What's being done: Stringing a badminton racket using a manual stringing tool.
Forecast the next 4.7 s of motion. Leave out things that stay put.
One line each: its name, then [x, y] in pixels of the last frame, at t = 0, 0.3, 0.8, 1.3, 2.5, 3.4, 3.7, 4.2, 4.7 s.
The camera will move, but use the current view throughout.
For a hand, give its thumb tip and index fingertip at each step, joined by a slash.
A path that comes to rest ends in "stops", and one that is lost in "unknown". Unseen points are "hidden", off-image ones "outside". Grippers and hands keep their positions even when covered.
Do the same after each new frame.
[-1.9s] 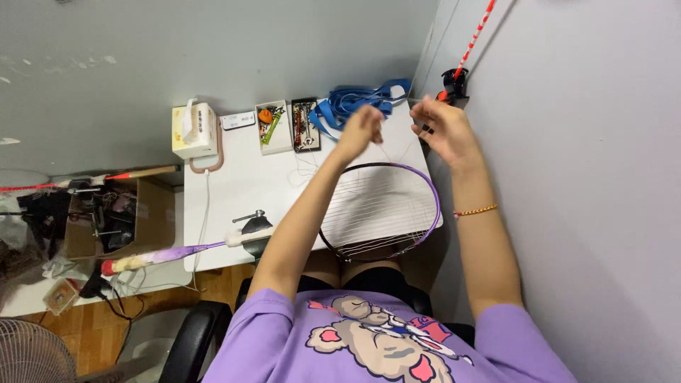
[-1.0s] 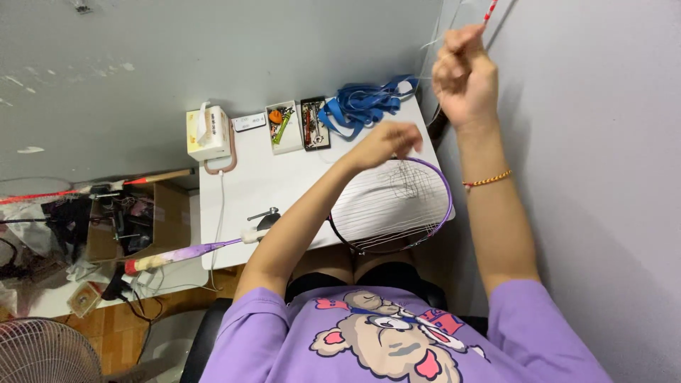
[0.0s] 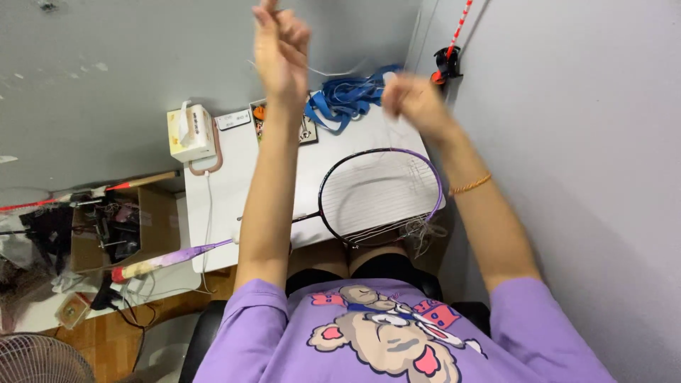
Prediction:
thin white racket string: [356, 80] [390, 119] [401, 115] [371, 113] [356, 136] [362, 130] [358, 118] [364, 158] [376, 169]
left hand: [254, 14]/outside [379, 125]/[388, 122] [399, 142]/[405, 133] [321, 87]/[335, 71] [224, 65]/[245, 84] [193, 108]/[205, 118] [154, 134]/[164, 140] [355, 245]/[364, 256] [404, 236]/[415, 242]
right hand: [391, 94]/[388, 103] [405, 36]/[400, 40] [425, 22]/[423, 45] [443, 46]/[433, 79] [376, 133]/[378, 139] [403, 105]/[410, 123] [451, 68]/[456, 85] [435, 211]/[444, 201] [434, 225]/[430, 223]

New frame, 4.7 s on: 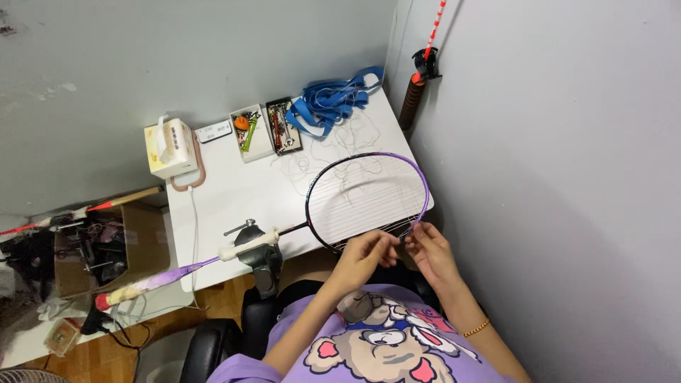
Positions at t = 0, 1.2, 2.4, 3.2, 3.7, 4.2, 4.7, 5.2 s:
thin white racket string: [356, 176] [359, 183] [364, 178] [339, 183] [313, 189] [310, 183] [318, 186] [331, 200]
left hand: [388, 242]/[400, 248] [400, 240]/[409, 241] [380, 240]/[393, 230] [373, 235]/[394, 231] [154, 168]/[172, 153] [281, 187]/[289, 194] [325, 204]/[320, 179] [298, 192]/[305, 197]
right hand: [419, 227]/[415, 225] [454, 231]/[451, 246] [411, 161]/[403, 176] [359, 176]/[346, 188] [365, 207]/[364, 214] [331, 185]/[326, 166] [313, 169]/[308, 179] [374, 228]/[376, 227]

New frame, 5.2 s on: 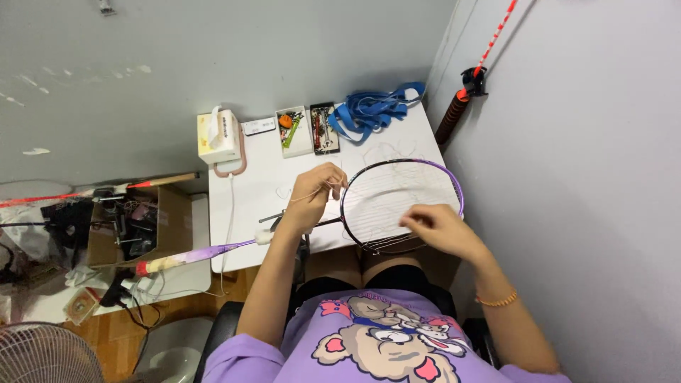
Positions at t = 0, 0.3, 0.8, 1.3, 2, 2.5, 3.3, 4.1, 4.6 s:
thin white racket string: [362, 197] [352, 201] [350, 192] [338, 211] [369, 209] [352, 198] [356, 201] [366, 203] [360, 187]
left hand: [332, 185]/[338, 190] [198, 149]/[212, 161] [316, 178]/[317, 167] [282, 231]/[283, 224] [377, 238]/[383, 224] [213, 183]/[225, 174] [260, 180]/[276, 194] [331, 200]/[314, 166] [243, 190]/[251, 186]
right hand: [401, 229]/[402, 230] [474, 232]/[477, 240] [358, 189]/[358, 204] [354, 225]/[359, 227] [370, 238]/[372, 238] [443, 229]/[445, 231] [438, 234]/[441, 237] [440, 240]/[433, 243] [442, 195]/[442, 198]

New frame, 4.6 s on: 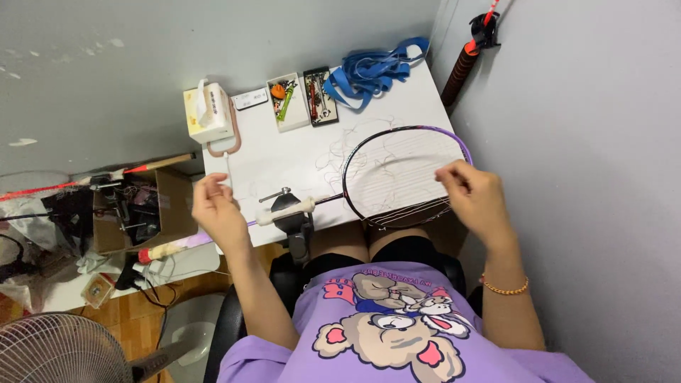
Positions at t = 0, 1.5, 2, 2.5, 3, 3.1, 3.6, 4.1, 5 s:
thin white racket string: [351, 170] [324, 149] [329, 150] [333, 154] [327, 151] [328, 152] [332, 150] [376, 125] [399, 113]
left hand: [230, 181]/[237, 176] [248, 153]/[251, 154] [281, 159]/[261, 148] [429, 138]/[422, 134] [441, 111]/[429, 101] [438, 111]/[430, 80] [410, 111]/[411, 121] [384, 93]/[388, 99] [403, 85]/[411, 99]
right hand: [438, 173]/[439, 177] [424, 128]/[431, 127] [424, 118]/[430, 127] [441, 106]/[433, 121] [430, 117]/[423, 112] [435, 97]/[432, 97] [428, 114]/[440, 80] [409, 129]/[414, 128] [409, 130]/[413, 126]

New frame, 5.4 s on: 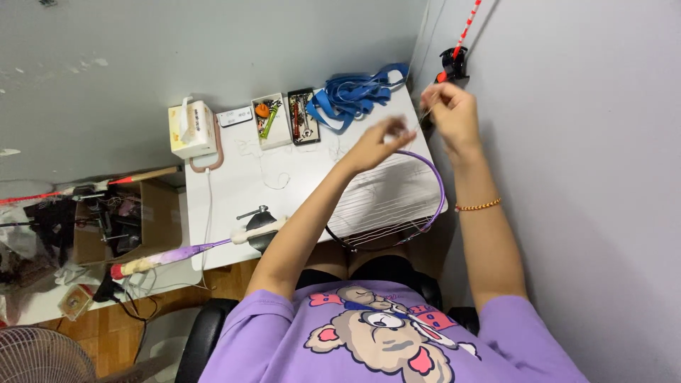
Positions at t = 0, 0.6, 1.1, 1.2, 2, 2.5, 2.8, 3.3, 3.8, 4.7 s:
thin white racket string: [399, 138] [380, 138] [410, 155] [407, 151] [398, 125] [415, 145] [371, 114] [394, 141] [390, 145] [386, 118]
left hand: [411, 137]/[404, 123] [373, 91]/[382, 99] [414, 147]/[417, 153] [404, 129]/[410, 140] [390, 108]/[401, 111] [427, 139]/[434, 131] [318, 20]/[336, 39] [384, 123]/[400, 119] [381, 126]/[382, 102] [376, 100]/[386, 114]
right hand: [427, 89]/[422, 93] [391, 143]/[394, 144] [448, 104]/[442, 114] [440, 102]/[429, 102] [416, 104]/[417, 93] [460, 62]/[456, 80] [395, 136]/[395, 134] [419, 87]/[424, 62] [435, 67]/[436, 80] [425, 31]/[413, 36]

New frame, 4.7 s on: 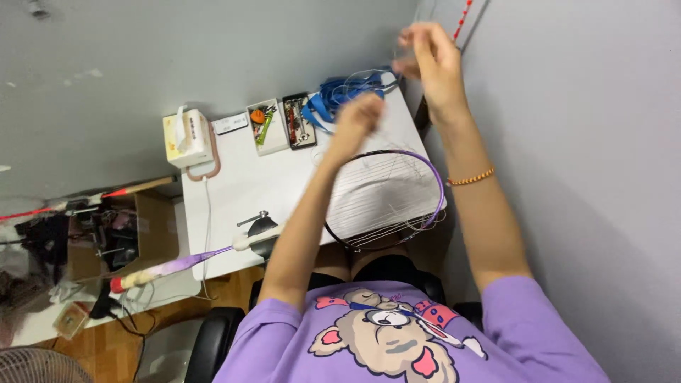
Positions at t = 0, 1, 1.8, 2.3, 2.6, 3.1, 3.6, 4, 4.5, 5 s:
thin white racket string: [383, 117] [364, 122] [333, 158] [328, 158] [345, 153] [314, 155] [313, 168] [314, 167] [306, 170] [306, 163]
left hand: [373, 100]/[383, 113] [295, 127]/[305, 118] [338, 179]/[323, 129] [227, 146]/[212, 128] [356, 167]/[351, 137] [200, 135]/[222, 148] [233, 144]/[249, 157] [177, 156]/[199, 164] [175, 160]/[199, 169] [169, 133]/[195, 149]
right hand: [420, 30]/[407, 35] [390, 76]/[400, 87] [315, 127]/[321, 128] [409, 103]/[409, 112] [355, 134]/[353, 141] [391, 113]/[391, 118] [393, 127]/[390, 130] [419, 123]/[421, 123] [425, 125]/[420, 106] [390, 134]/[391, 135]

